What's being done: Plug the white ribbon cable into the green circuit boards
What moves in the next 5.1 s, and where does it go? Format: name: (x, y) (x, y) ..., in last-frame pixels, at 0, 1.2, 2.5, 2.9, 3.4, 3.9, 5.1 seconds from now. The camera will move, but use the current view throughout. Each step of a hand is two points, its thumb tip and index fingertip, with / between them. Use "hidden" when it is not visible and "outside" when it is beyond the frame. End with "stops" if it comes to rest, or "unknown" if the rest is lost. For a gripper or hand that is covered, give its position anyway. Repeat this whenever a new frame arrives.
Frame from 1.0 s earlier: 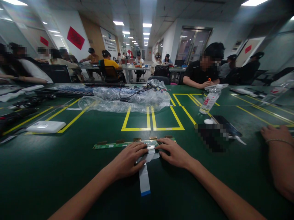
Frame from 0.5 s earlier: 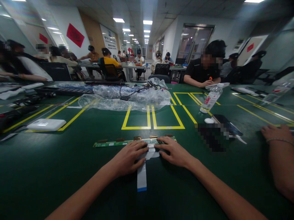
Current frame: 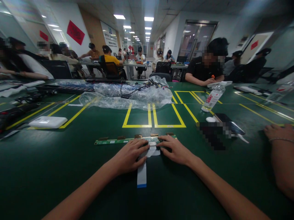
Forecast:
left hand: (145, 158)/(151, 146) (145, 155)/(151, 147) (133, 139)/(125, 146) (132, 139)/(125, 146) (134, 142)/(128, 147) (135, 142)/(129, 147) (137, 145)/(132, 150)
right hand: (162, 150)/(155, 146) (163, 149)/(157, 145) (173, 130)/(183, 138) (174, 131)/(184, 139) (174, 132)/(184, 140) (175, 130)/(185, 140) (173, 132)/(179, 142)

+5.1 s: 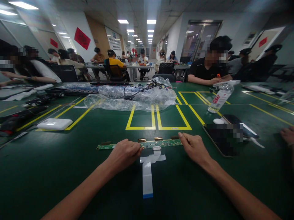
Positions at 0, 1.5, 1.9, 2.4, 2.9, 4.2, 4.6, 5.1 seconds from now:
long green circuit board: (141, 145) (135, 143) (135, 143) (136, 144) (138, 144) (140, 146) stops
left hand: (140, 149)/(136, 153) (146, 158)/(154, 150) (146, 158)/(154, 151) (146, 158)/(156, 151) (130, 146)/(129, 137) (118, 147)/(118, 144) (116, 149)/(116, 142) (107, 148)/(110, 140)
right hand: (179, 135)/(185, 146) (172, 141)/(178, 150) (173, 140)/(177, 147) (174, 141)/(169, 136) (176, 145)/(173, 139) (177, 141)/(177, 142) (178, 140)/(177, 140) (179, 139)/(178, 139)

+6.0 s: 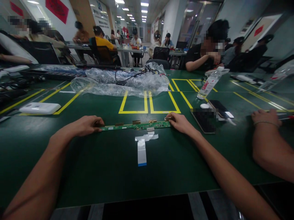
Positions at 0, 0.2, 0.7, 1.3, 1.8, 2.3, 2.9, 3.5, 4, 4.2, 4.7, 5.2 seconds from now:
long green circuit board: (136, 126) (136, 125) (136, 124) (138, 123) (139, 123) (137, 122) (122, 128) (82, 128) (55, 128) (56, 126) (56, 126) (68, 125)
white ribbon cable with blue tip: (142, 147) (142, 147) (142, 147) (142, 147) (142, 147) (142, 147) (137, 148) (107, 131) (89, 121) (109, 127) (143, 146) (143, 146)
left hand: (99, 129)/(102, 126) (100, 128)/(102, 127) (101, 124)/(103, 126) (103, 121)/(106, 122) (105, 123)/(110, 122) (133, 130)/(137, 125) (144, 135)/(143, 127) unknown
right hand: (171, 120)/(167, 118) (171, 121)/(166, 116) (170, 120)/(168, 119) (172, 119)/(172, 120) (173, 118)/(173, 120) (167, 122)/(166, 121) (159, 124)/(156, 124) (159, 127)/(156, 126) (159, 127)/(156, 126) (161, 125)/(158, 124) (159, 126)/(155, 126) (156, 134)/(150, 130)

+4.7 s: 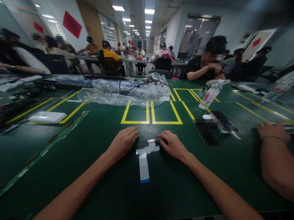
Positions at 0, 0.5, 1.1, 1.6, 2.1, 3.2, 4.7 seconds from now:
long green circuit board: (57, 141) (71, 138) (133, 136) (133, 136) (133, 136) (134, 136) (60, 143)
white ribbon cable with blue tip: (144, 160) (144, 160) (142, 162) (140, 161) (140, 161) (140, 160) (95, 131)
left hand: (136, 138)/(139, 131) (105, 128)/(98, 126) (145, 155)/(149, 143) (147, 155)/(149, 142) (146, 155)/(147, 144) (145, 153)/(148, 143) (96, 128)/(90, 122)
right hand: (160, 140)/(156, 139) (156, 148)/(151, 143) (155, 150)/(149, 143) (155, 147)/(150, 142) stops

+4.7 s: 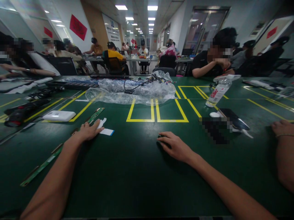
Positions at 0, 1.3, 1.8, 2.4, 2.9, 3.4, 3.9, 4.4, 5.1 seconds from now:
long green circuit board: (71, 140) hidden (140, 134) stops
white ribbon cable with blue tip: (102, 128) (149, 157) (149, 157) (147, 158) (144, 157) stops
right hand: (162, 145)/(156, 140) (166, 138)/(161, 136) (166, 140)/(161, 135) (165, 145)/(158, 138) (164, 146)/(157, 139) (164, 146)/(157, 141) (163, 147)/(157, 140) (163, 146)/(157, 140) (163, 143)/(157, 136)

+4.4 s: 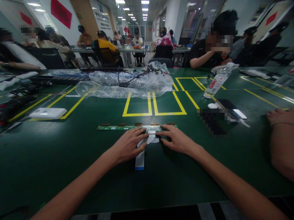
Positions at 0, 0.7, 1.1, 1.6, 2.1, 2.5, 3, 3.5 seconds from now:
long green circuit board: (137, 127) (136, 128) (136, 129) (136, 128) (133, 132) (133, 129) (72, 135) (65, 137)
white ribbon cable with blue tip: (141, 151) (142, 151) (142, 152) (142, 150) (140, 155) (139, 153) (104, 128) (105, 125)
left hand: (147, 144)/(150, 134) (148, 140)/(154, 132) (147, 140)/(153, 132) (148, 139)/(154, 131) (146, 142)/(151, 134) (146, 141)/(151, 132) (104, 122)/(102, 117) (104, 120)/(100, 114)
right hand: (162, 140)/(155, 134) (162, 137)/(155, 130) (162, 137)/(155, 130) (162, 136)/(156, 130) (160, 138)/(154, 131) (160, 139)/(154, 131) (163, 133)/(156, 130) (163, 133)/(158, 130)

